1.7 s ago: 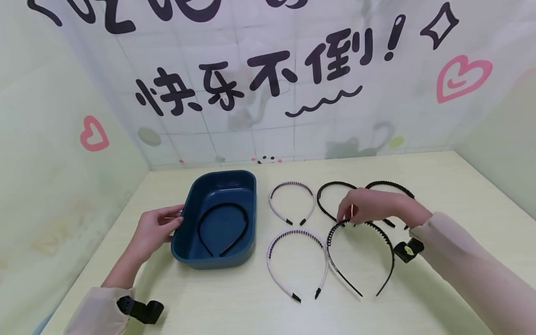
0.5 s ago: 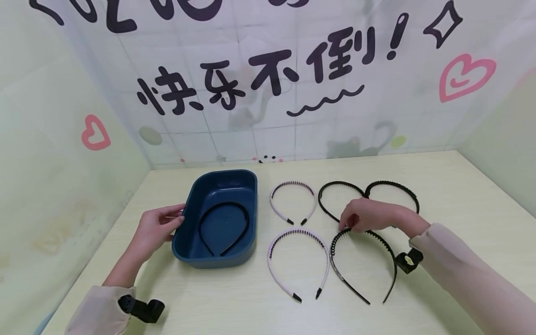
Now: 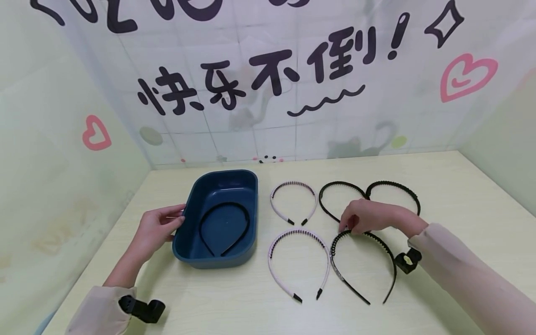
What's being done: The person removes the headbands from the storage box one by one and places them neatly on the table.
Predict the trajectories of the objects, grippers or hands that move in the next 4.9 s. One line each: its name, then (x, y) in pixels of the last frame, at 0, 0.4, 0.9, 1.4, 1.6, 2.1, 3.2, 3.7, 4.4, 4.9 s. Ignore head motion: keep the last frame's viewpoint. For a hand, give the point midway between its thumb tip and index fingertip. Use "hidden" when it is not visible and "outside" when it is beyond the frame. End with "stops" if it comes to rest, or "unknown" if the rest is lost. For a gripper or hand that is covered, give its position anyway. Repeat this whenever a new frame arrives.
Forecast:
right hand: (337, 231) (338, 232) (336, 231) (327, 222) (319, 218) (293, 210) (235, 198) (220, 195) (205, 192) (200, 195)

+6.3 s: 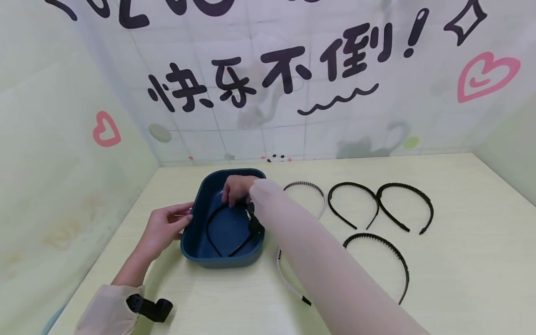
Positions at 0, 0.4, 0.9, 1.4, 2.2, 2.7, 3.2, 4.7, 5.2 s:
black toothed headband: (230, 230) (230, 230) (230, 230) (228, 229) (231, 220) (234, 220) (241, 218) (288, 221) (313, 229)
right hand: (218, 202) (221, 203) (222, 203) (219, 202) (221, 190) (223, 187) (228, 182) (271, 188) (292, 194)

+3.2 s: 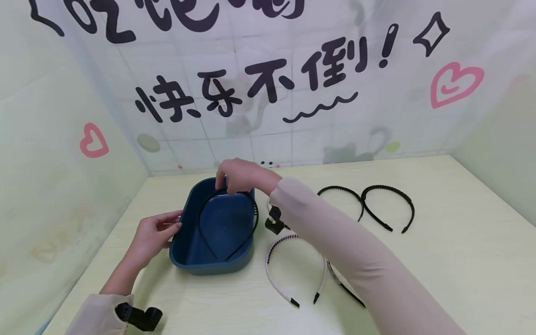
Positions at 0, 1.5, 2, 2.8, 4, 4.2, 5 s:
black toothed headband: (228, 223) (273, 224) (298, 231) (341, 242) (394, 251) (402, 254) (426, 263)
right hand: (216, 189) (258, 193) (279, 199) (320, 208) (371, 216) (377, 219) (396, 229)

